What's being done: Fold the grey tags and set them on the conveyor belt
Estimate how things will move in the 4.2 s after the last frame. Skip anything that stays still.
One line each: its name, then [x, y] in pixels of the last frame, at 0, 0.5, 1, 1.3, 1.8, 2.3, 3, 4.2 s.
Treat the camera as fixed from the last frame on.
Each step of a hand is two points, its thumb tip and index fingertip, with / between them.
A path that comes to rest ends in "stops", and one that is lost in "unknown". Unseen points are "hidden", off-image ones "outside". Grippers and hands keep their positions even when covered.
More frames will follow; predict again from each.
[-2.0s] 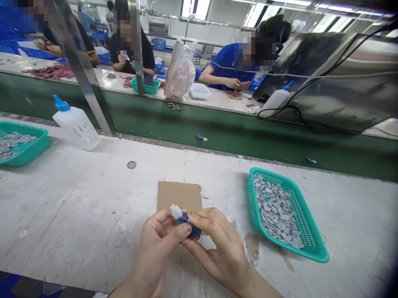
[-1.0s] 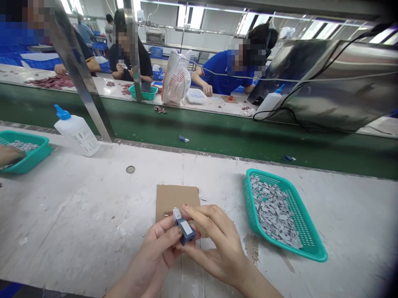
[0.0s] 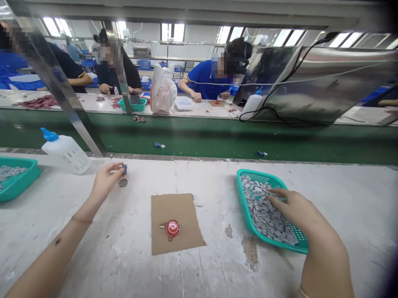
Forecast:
blue and grey plastic part: [124, 169] [119, 157] [115, 146] [115, 146] [115, 146] hidden hidden hidden
blue and grey plastic part: [160, 146] [160, 146] [160, 146] [159, 183] [160, 263] [149, 252] [136, 240] [154, 243]
small grey tag: hidden hidden hidden hidden [184, 233] [170, 238] [168, 226] [167, 242]
left hand: [126, 168]/[125, 164] [147, 144]/[148, 139] [156, 144]/[159, 141] [163, 174]/[162, 171] [180, 228]/[177, 247] [171, 238]/[175, 244] [145, 234]/[150, 224] [164, 244]/[161, 241]
right hand: [265, 190]/[266, 192] [264, 205]/[262, 204] [256, 202]/[251, 201] [255, 198]/[252, 198] [193, 230]/[189, 232] [177, 242]/[165, 237] [172, 225]/[166, 230] [165, 240]/[169, 240]

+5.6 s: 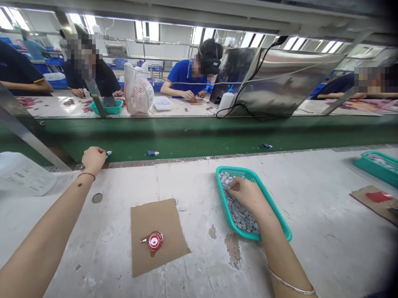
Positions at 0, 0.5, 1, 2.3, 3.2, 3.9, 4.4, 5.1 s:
blue and grey plastic part: [108, 154] [77, 160] [77, 160] hidden hidden hidden hidden hidden
blue and grey plastic part: [152, 153] [141, 155] [112, 195] [110, 269] [120, 267] [141, 280] [118, 166] [103, 156]
small grey tag: hidden hidden [221, 190] [145, 241] [129, 263] [145, 284] hidden hidden
left hand: [106, 153]/[106, 153] [147, 156]/[149, 154] [126, 187]/[131, 185] [122, 268]/[128, 255] [132, 266]/[135, 255] [144, 275]/[146, 265] [123, 164]/[122, 164] [158, 149]/[157, 145]
right hand: [230, 189]/[229, 190] [222, 186]/[222, 185] [222, 190]/[223, 191] [144, 240]/[142, 251] [129, 268]/[131, 262] outside/[145, 251] [236, 191]/[231, 191] [238, 194]/[235, 196]

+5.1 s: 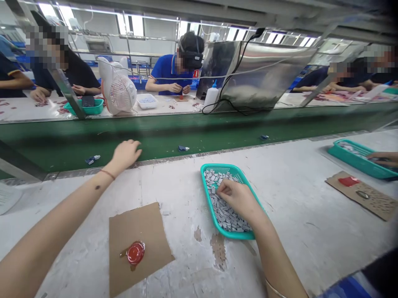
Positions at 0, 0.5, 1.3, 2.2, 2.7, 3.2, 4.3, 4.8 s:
blue and grey plastic part: [183, 149] [178, 149] [39, 267] outside outside outside outside outside
small grey tag: hidden hidden [210, 182] [120, 255] [110, 256] [97, 280] outside hidden
left hand: [139, 149]/[139, 145] [177, 151]/[180, 149] [99, 233]/[108, 225] outside/[99, 282] [98, 286]/[103, 274] [102, 285]/[106, 274] outside/[95, 291] [114, 254]/[117, 246]
right hand: [221, 190]/[218, 192] [215, 191]/[212, 191] [209, 185]/[207, 182] [120, 254]/[119, 264] [111, 256]/[109, 259] [97, 281]/[95, 279] outside/[94, 288] [100, 249]/[115, 244]

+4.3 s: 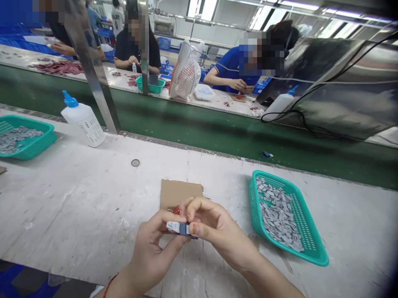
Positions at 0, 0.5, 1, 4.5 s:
blue and grey plastic part: [182, 228] [194, 202] [164, 132] hidden
left hand: [186, 231]/[186, 223] [201, 206]/[199, 202] [166, 133]/[164, 132] unknown
right hand: [187, 223]/[191, 221] [202, 197]/[202, 199] [285, 196]/[278, 194] [181, 210]/[177, 219]

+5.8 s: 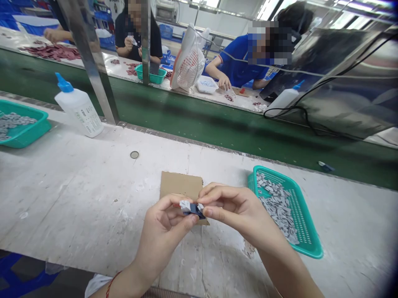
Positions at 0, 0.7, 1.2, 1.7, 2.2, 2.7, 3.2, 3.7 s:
blue and grey plastic part: [193, 209] [197, 218] [206, 207] [210, 196] [184, 120] [183, 115] stops
small grey tag: [200, 207] [208, 220] [218, 207] hidden hidden hidden hidden hidden
white glue bottle with blue nozzle: [80, 109] [80, 109] [80, 109] [80, 109] [80, 109] [80, 109] [118, 224] [128, 239]
left hand: [198, 214]/[193, 208] [204, 221]/[204, 212] [215, 208]/[214, 203] [219, 199]/[214, 190] [179, 125]/[178, 124] [96, 111]/[49, 93] [144, 198]/[148, 186] [168, 237]/[169, 238]
right hand: [202, 208]/[200, 206] [211, 224]/[211, 213] [217, 190]/[206, 197] [218, 180]/[203, 189] [240, 162]/[226, 159] [225, 168]/[214, 167] [239, 185]/[231, 184] [246, 185]/[237, 184]

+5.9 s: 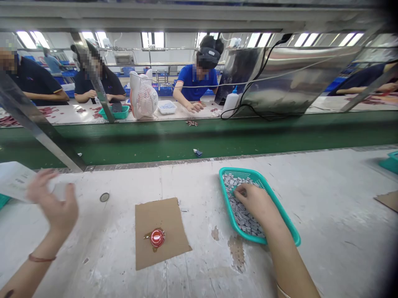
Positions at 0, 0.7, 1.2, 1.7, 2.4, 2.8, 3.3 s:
blue and grey plastic part: [198, 153] [190, 154] [155, 194] [118, 260] [135, 268] [130, 253] [128, 249]
small grey tag: hidden hidden [227, 193] [171, 211] [147, 233] [142, 231] [137, 245]
left hand: [75, 183]/[60, 172] [191, 156]/[194, 153] [152, 197]/[155, 190] [126, 263]/[129, 255] [141, 270]/[144, 262] [135, 253]/[143, 243] [140, 249]/[146, 243]
right hand: [237, 191]/[236, 195] [232, 193]/[231, 194] [230, 193]/[225, 192] [177, 211]/[174, 211] [151, 232]/[145, 235] [144, 231]/[140, 230] [141, 245]/[130, 244]

